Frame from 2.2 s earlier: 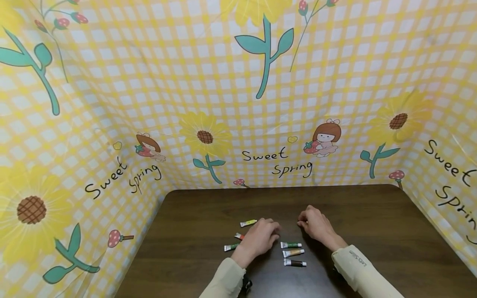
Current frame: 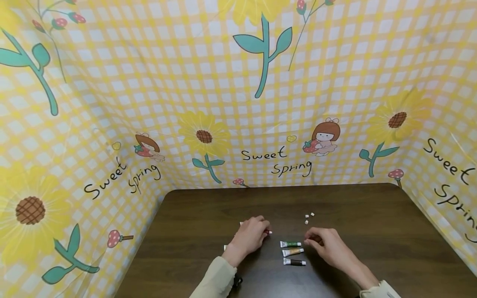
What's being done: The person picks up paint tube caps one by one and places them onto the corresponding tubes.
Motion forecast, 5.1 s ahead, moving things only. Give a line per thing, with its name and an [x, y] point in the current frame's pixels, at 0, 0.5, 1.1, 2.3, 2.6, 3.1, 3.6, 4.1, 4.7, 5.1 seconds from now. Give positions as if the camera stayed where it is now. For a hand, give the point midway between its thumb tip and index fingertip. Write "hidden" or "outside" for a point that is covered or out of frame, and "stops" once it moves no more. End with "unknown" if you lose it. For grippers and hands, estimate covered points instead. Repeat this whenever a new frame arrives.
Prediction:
small white tube cap: [306, 240] [304, 240] [301, 237] [287, 238] [286, 237] [285, 237] [281, 237] [281, 237] stops
right hand: [295, 240] [294, 239] [290, 235] [276, 236] [276, 236] [275, 236] [272, 236] [271, 235] [272, 237] [272, 233]

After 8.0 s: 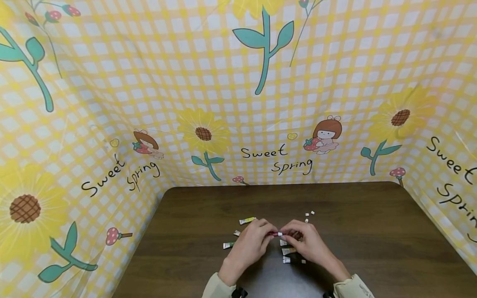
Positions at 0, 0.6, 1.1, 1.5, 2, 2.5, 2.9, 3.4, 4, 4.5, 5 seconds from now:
crimson paint tube: [274, 233] [274, 234] [275, 235] [278, 234] [284, 235] [289, 233] stops
small white tube cap: [280, 233] [281, 235] [281, 235] [284, 233] [289, 234] [294, 232] [297, 232] stops
left hand: [268, 232] [269, 232] [270, 233] [271, 232] [276, 233] [281, 232] stops
right hand: [272, 234] [271, 234] [272, 234] [276, 232] [290, 224] [298, 222] stops

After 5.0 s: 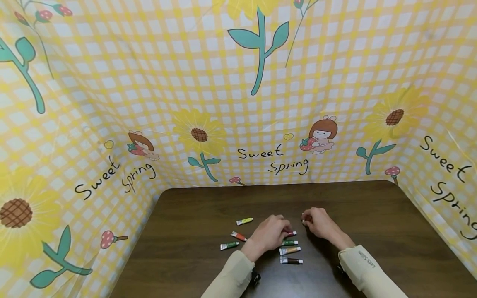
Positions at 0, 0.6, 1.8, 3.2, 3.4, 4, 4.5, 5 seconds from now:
green paint tube: [230, 245] [230, 245] hidden [233, 244] [233, 243] [235, 244] [243, 243] [253, 243]
small white tube cap: [304, 222] [304, 222] [302, 227] [295, 235] [294, 236] [293, 238] [290, 239] [287, 242]
left hand: [281, 231] [275, 230] [249, 233] [229, 242] [227, 243] [228, 244] [236, 244] [245, 242]
right hand: [294, 220] [294, 221] [291, 227] [284, 235] [284, 235] [282, 237] [279, 238] [278, 240]

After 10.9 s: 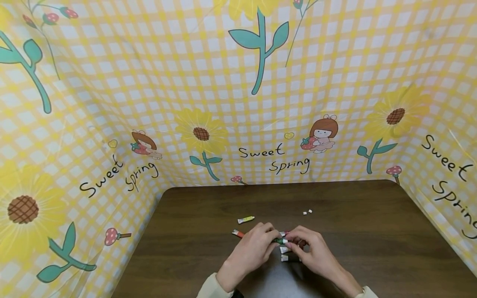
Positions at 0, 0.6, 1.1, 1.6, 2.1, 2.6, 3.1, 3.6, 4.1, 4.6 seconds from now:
green paint tube: [279, 241] [279, 241] [280, 241] [280, 240] [280, 241] [281, 241] [282, 241] [282, 240] [283, 236] [284, 233]
small white tube cap: [285, 241] [285, 241] [286, 241] [286, 241] [286, 241] [287, 241] [288, 241] [288, 240] [289, 235] [290, 232]
left hand: [272, 240] [272, 240] [272, 240] [273, 240] [272, 240] [274, 240] [274, 239] [274, 238] [274, 235] [276, 231]
right hand: [276, 241] [276, 241] [276, 242] [276, 242] [276, 241] [278, 242] [279, 241] [286, 235] [290, 230] [292, 225]

